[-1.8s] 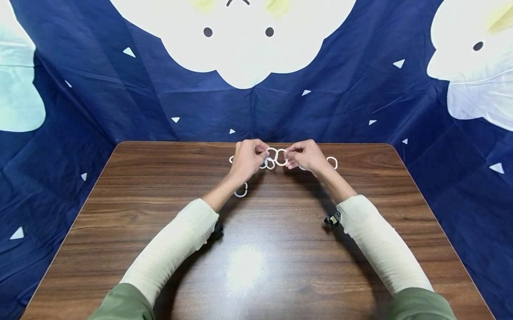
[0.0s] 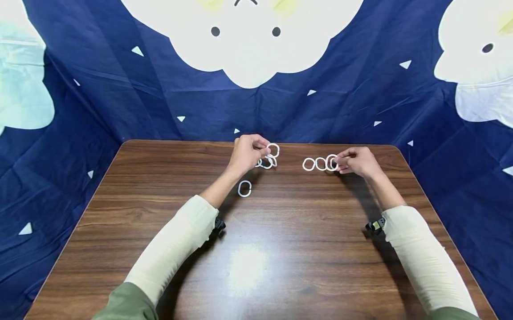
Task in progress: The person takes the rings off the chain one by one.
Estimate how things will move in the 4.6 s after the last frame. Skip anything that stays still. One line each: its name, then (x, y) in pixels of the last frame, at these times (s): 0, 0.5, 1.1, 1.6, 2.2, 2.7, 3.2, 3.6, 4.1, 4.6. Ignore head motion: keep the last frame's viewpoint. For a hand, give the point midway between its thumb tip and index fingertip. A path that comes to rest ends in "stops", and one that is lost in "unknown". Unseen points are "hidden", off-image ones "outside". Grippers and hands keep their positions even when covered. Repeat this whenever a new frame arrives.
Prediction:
white plastic ring: (333, 163) (343, 162) (349, 164) stops
right hand: (330, 159) (341, 160) (347, 161) (350, 162) (350, 164) (350, 163) (347, 163) (345, 156) (334, 154) (327, 154)

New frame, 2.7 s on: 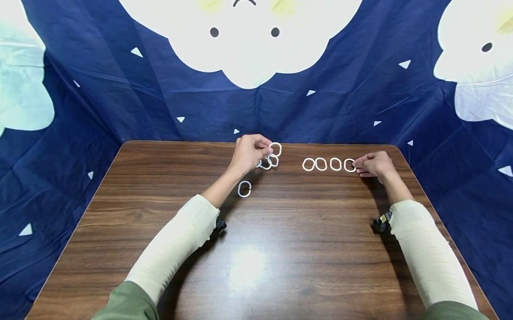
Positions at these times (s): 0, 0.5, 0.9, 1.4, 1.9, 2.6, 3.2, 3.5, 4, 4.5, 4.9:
right hand: (349, 163) (346, 163) (344, 156) (334, 154) (326, 154) (302, 152) (285, 148) (277, 149) (267, 150) stops

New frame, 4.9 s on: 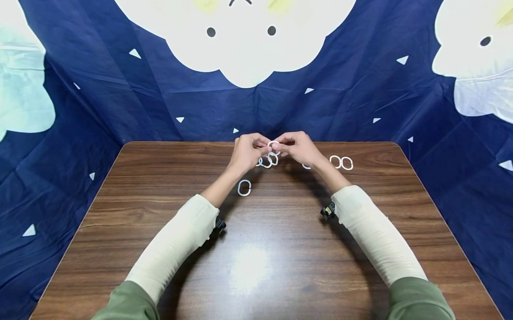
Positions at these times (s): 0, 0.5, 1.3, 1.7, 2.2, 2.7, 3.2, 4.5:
left hand: (264, 146) (263, 145) (261, 148) (263, 152) (269, 156) (272, 157) (265, 156) (260, 147)

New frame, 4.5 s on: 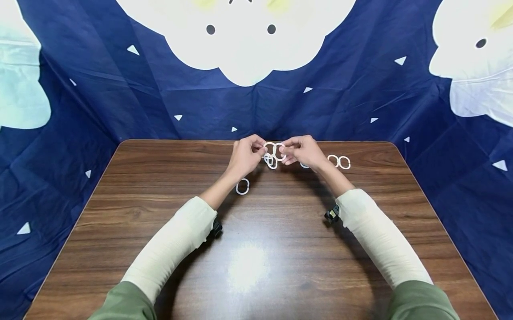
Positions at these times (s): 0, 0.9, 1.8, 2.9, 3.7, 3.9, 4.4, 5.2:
white plastic ring: (280, 152) (292, 150) (298, 158) (291, 163) stops
right hand: (273, 148) (286, 148) (292, 156) (287, 156) (275, 147) (273, 146) (271, 148) (272, 142)

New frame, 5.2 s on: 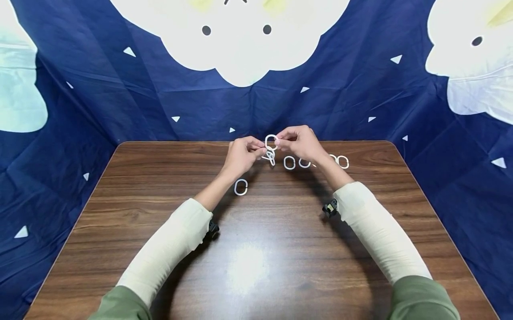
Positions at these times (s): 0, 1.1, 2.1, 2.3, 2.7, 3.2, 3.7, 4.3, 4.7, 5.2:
white plastic ring: (272, 142) (271, 136) (278, 149) (278, 150) (280, 151) (290, 153) (296, 171) (311, 179) (320, 181) (330, 181)
right hand: (269, 142) (267, 136) (273, 146) (275, 147) (276, 149) (288, 151) (291, 168) (307, 177) (316, 179) (328, 179)

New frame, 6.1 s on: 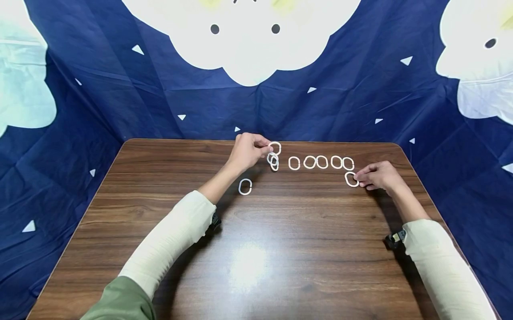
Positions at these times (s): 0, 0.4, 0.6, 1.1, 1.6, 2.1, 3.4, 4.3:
left hand: (265, 146) (266, 147) (265, 148) (265, 147) (265, 146) (266, 146) (267, 146) (270, 156)
right hand: (351, 178) (350, 178) (351, 175) (333, 157) (304, 153) (286, 149) (273, 146) (273, 141)

